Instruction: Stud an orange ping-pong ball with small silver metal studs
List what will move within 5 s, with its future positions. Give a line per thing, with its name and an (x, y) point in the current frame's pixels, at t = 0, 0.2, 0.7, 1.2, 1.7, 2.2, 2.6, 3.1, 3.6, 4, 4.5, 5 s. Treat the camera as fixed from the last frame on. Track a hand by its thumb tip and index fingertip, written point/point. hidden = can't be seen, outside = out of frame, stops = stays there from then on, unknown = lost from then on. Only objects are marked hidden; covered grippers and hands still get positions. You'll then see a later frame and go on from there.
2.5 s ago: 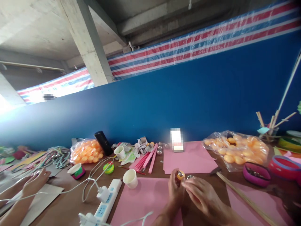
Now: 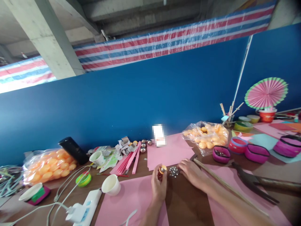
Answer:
right hand: (182, 170)/(181, 172) (183, 170)/(181, 172) (181, 169)/(181, 173) (179, 167)/(179, 169) (178, 165)/(176, 166) (178, 169)/(175, 170) (179, 168)/(177, 168) (175, 170)/(174, 172) (173, 174)/(172, 175) (174, 166)/(172, 169) (174, 172)/(172, 172) (173, 173)/(172, 172)

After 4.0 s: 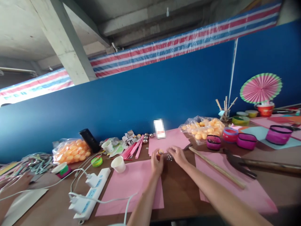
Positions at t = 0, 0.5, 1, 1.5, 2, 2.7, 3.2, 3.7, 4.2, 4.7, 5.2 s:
right hand: (169, 149)/(168, 152) (168, 154)/(167, 154) (168, 154)/(167, 155) stops

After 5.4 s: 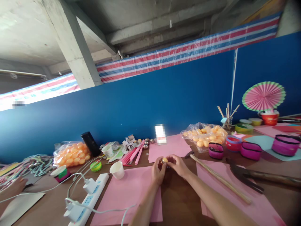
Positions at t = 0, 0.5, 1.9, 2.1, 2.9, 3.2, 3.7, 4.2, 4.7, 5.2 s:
small hammer with light wooden handle: (215, 174) (215, 174) (211, 170) (210, 170) (183, 176) stops
right hand: (166, 162)/(166, 159) (173, 157)/(171, 156) (205, 169)/(202, 164) (206, 165)/(204, 166) (186, 178)/(180, 170) (185, 176)/(179, 168) (183, 175)/(177, 169) (182, 176)/(175, 170) (181, 175)/(175, 168) (182, 175)/(176, 167)

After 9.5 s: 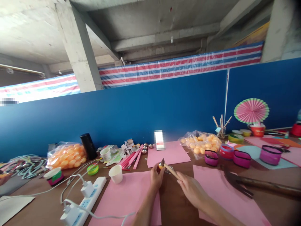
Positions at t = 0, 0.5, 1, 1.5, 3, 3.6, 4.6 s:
orange ping-pong ball with silver studs: (161, 166) (161, 166) (161, 166) (162, 167) (171, 170) (175, 173) (168, 167)
small hammer with light wooden handle: (182, 180) (203, 173) (206, 174) (208, 172) stops
left hand: (164, 167)/(163, 164) (164, 168)/(162, 163) (165, 168)/(162, 163) (165, 168)/(162, 163) (170, 175)/(170, 165) (173, 177)/(175, 167) (168, 173)/(166, 164)
right hand: (181, 180)/(174, 173) (199, 168)/(197, 168) (202, 167)/(199, 169) (203, 167)/(198, 167) (176, 168)/(175, 170) (177, 169)/(176, 170) (171, 171)/(169, 163)

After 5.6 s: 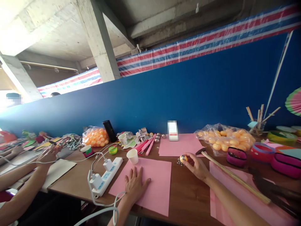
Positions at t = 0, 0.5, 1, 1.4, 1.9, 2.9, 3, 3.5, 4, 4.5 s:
left hand: (148, 179)/(141, 168) (142, 175)/(135, 166) (144, 177)/(137, 167) (144, 177)/(137, 167) unknown

